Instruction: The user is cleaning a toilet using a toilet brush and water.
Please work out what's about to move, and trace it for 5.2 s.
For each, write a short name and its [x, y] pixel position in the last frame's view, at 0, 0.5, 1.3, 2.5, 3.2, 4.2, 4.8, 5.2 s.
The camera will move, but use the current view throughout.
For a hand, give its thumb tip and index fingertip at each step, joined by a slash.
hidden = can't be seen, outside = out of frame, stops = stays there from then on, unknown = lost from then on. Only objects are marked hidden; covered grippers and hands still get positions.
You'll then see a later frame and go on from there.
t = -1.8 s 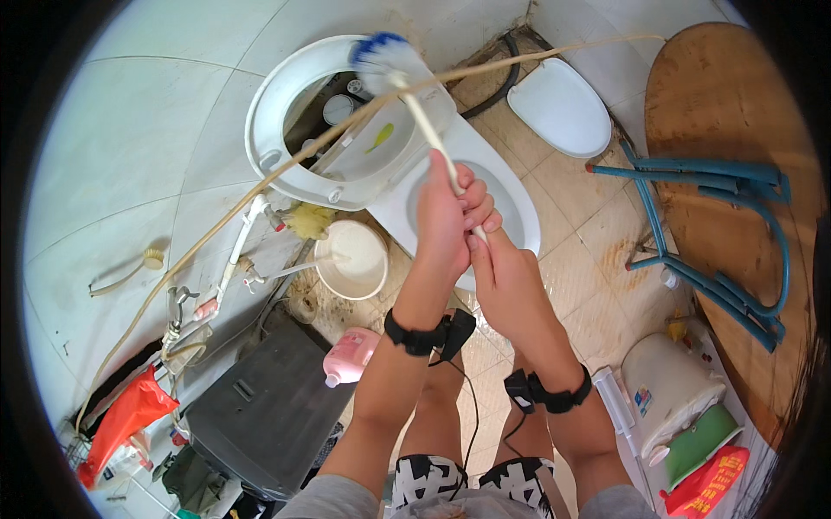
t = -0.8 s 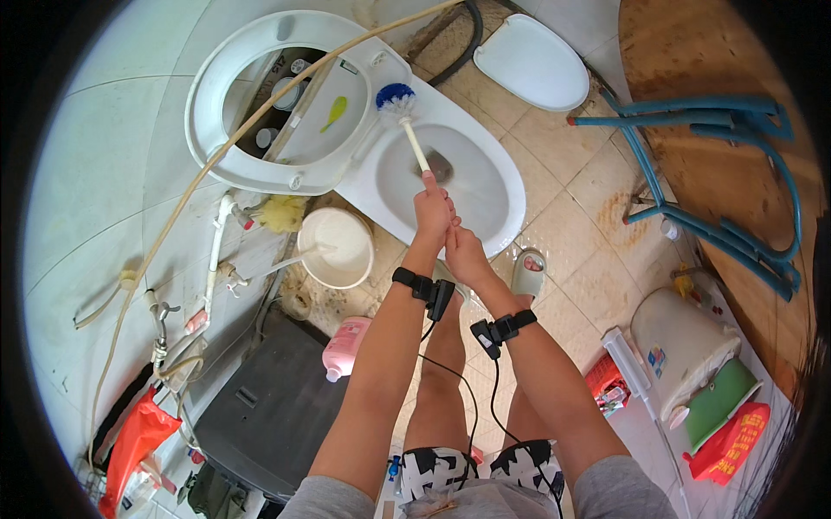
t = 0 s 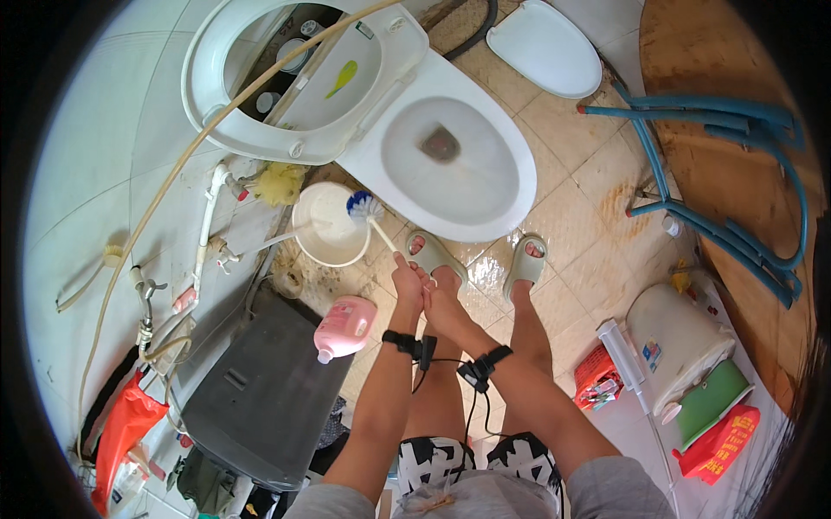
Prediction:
white toilet brush with blue and white bristles: [383, 235] [377, 211] [450, 258] [472, 273] [513, 234] [507, 167] [486, 142] [422, 140]
left hand: [394, 252]/[414, 267] [391, 233]/[415, 251] [470, 282]/[493, 303] [493, 297]/[516, 312] [535, 272]/[532, 294] [522, 199]/[529, 225] [491, 172]/[499, 203] [423, 173]/[438, 204]
right hand: [428, 286]/[430, 287] [424, 281]/[424, 268] [498, 318]/[492, 289] [527, 338]/[523, 328] [541, 326]/[537, 313] [531, 259]/[526, 262] [489, 247]/[484, 246] [429, 230]/[425, 245]

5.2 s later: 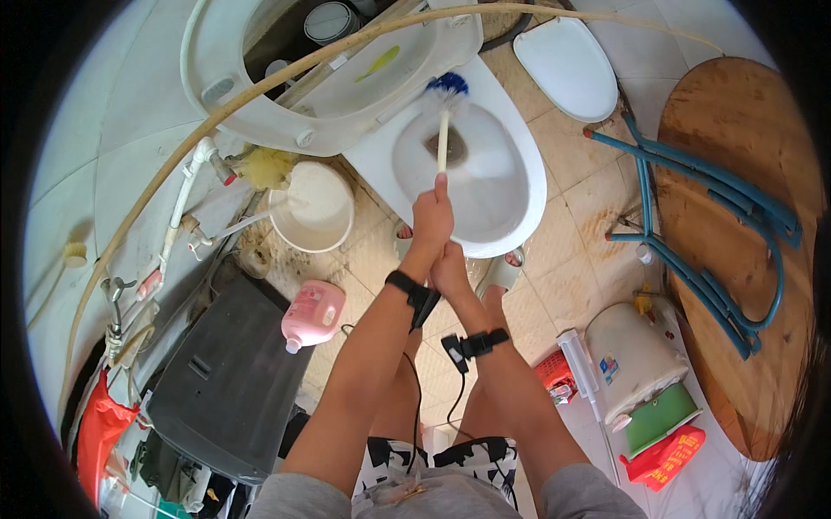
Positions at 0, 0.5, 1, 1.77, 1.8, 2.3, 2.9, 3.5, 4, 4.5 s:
white toilet brush with blue and white bristles: [443, 140] [409, 178] [470, 145] [389, 203] [393, 209] [394, 203] [387, 236] [448, 292] [512, 254] [494, 120]
left hand: [440, 176]/[446, 209] [427, 203]/[454, 229] [476, 177]/[490, 212] [392, 227]/[411, 254] [395, 234]/[412, 262] [402, 234]/[421, 262] [396, 260]/[413, 286] [456, 317]/[472, 342] [514, 283]/[515, 309] [490, 145]/[490, 176]
right hand: [434, 237]/[426, 250] [457, 257]/[455, 260] [487, 240]/[482, 248] [420, 287]/[418, 294] [421, 297]/[417, 309] [431, 300]/[424, 307] [430, 321]/[426, 330] [482, 373]/[480, 382] [506, 340]/[497, 339] [486, 220]/[468, 230]

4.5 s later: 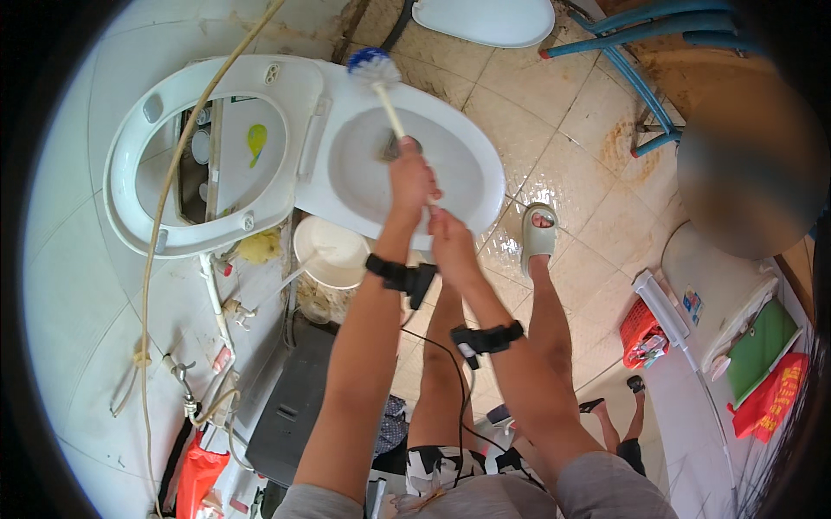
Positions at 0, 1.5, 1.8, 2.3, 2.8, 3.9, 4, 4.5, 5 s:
white toilet brush with blue and white bristles: [392, 114] [395, 77] [310, 54] [260, 61] [296, 50] [370, 120] [374, 93] [361, 156] [345, 215]
left hand: [403, 138]/[421, 166] [415, 101]/[436, 106] [321, 70]/[341, 70] [293, 81]/[318, 75] [320, 62]/[338, 58] [395, 131]/[418, 144] [400, 107]/[420, 122] [376, 179]/[395, 195] [368, 219]/[390, 228]
right hand: [437, 210]/[432, 226] [455, 112]/[473, 166] [353, 80]/[371, 107] [337, 89]/[365, 120] [352, 69]/[369, 96] [458, 181]/[477, 203] [449, 163]/[468, 192] [420, 245]/[427, 254] [437, 261]/[439, 253]

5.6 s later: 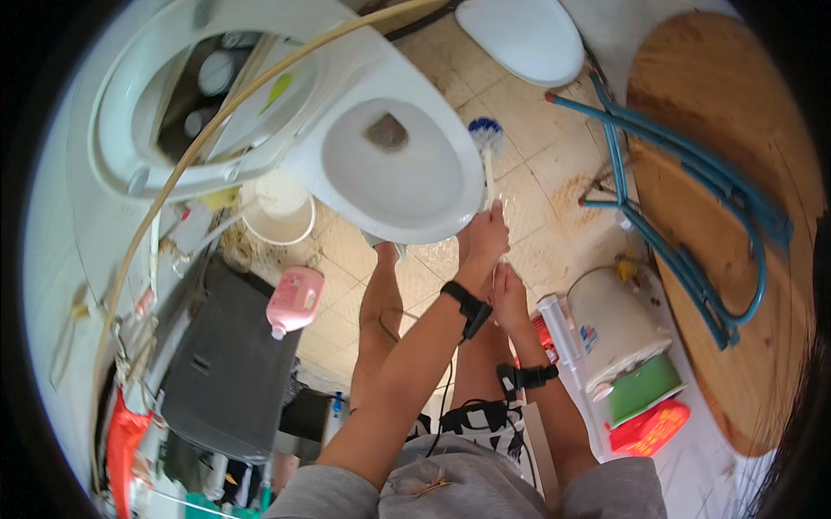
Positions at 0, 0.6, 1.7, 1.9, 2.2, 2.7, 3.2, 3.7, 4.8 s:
white toilet brush with blue and white bristles: [490, 175] [477, 217] [467, 233] [380, 248] [298, 201] [380, 234] [423, 263] [459, 214] [429, 220]
left hand: [499, 199]/[502, 222] [473, 234]/[468, 254] [455, 235]/[450, 253] [377, 238]/[379, 255] [312, 198]/[322, 213] [405, 241]/[423, 257] [449, 266]/[461, 282] [491, 228]/[510, 241] [449, 213]/[464, 221]
right hand: [503, 263]/[494, 278] [457, 291]/[444, 305] [439, 293]/[430, 297] [399, 300]/[389, 309] [337, 254]/[343, 273] [410, 290]/[410, 306] [471, 316]/[474, 329] [529, 295]/[528, 283] [467, 251]/[482, 268]

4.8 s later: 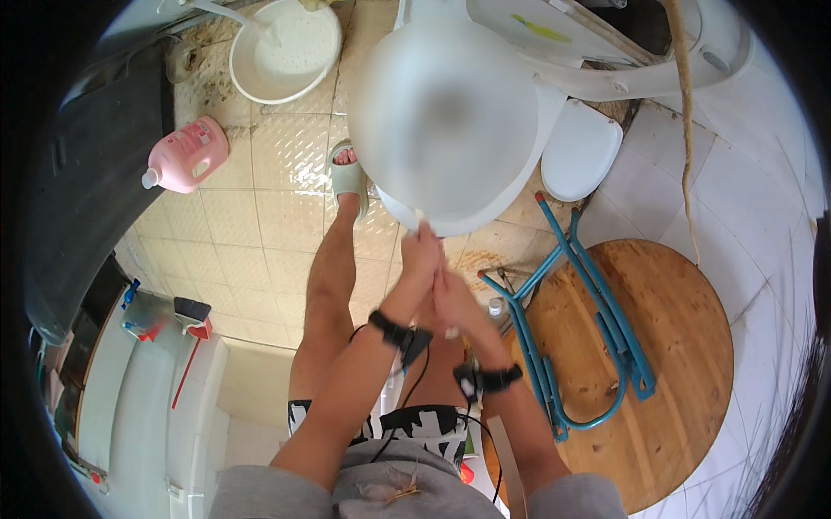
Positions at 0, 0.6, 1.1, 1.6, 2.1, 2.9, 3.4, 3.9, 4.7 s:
white toilet brush with blue and white bristles: [417, 208] [443, 170] [441, 191] [442, 185] [433, 172] [446, 233] [435, 188] [449, 179] [435, 204]
left hand: [431, 216]/[437, 232] [446, 179]/[462, 194] [441, 212]/[449, 233] [450, 196]/[456, 207] [434, 177]/[446, 193] [453, 238]/[458, 251] [445, 196]/[447, 221] [463, 190]/[463, 215] [420, 284]/[430, 297]
right hand: [440, 263]/[430, 282] [460, 226]/[456, 229] [447, 254]/[443, 257] [462, 254]/[463, 218] [451, 233]/[449, 206] [459, 300]/[463, 295] [450, 251]/[440, 257] [462, 245]/[451, 250] [430, 222]/[441, 216]

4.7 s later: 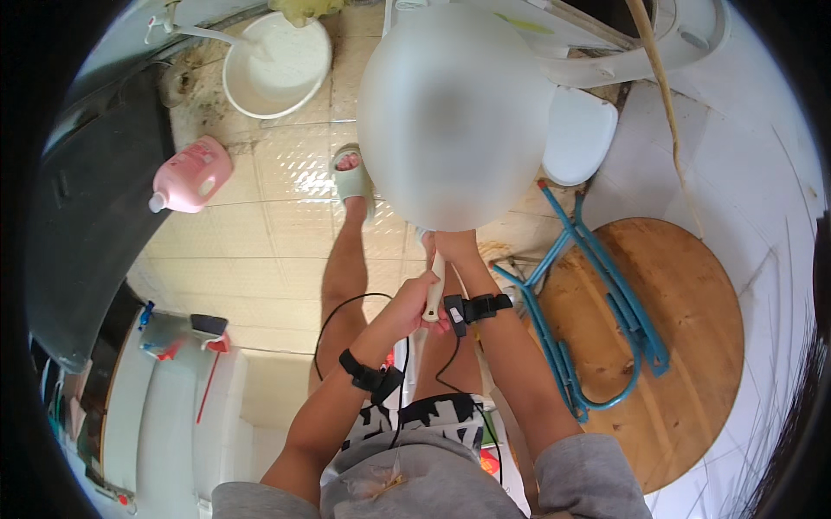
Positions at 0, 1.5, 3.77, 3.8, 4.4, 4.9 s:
white toilet brush with blue and white bristles: [443, 201] [500, 134] [493, 212] [485, 221] [465, 159] [493, 113]
left hand: [435, 278]/[445, 290] [407, 237]/[409, 251] [365, 218]/[379, 231] [362, 221]/[376, 234] [346, 218]/[364, 229] [325, 219]/[344, 226]
right hand: [440, 218]/[450, 212] [537, 190]/[533, 161] [533, 232]/[530, 219] [524, 248]/[520, 235] [503, 189]/[497, 167] [534, 163]/[524, 146]

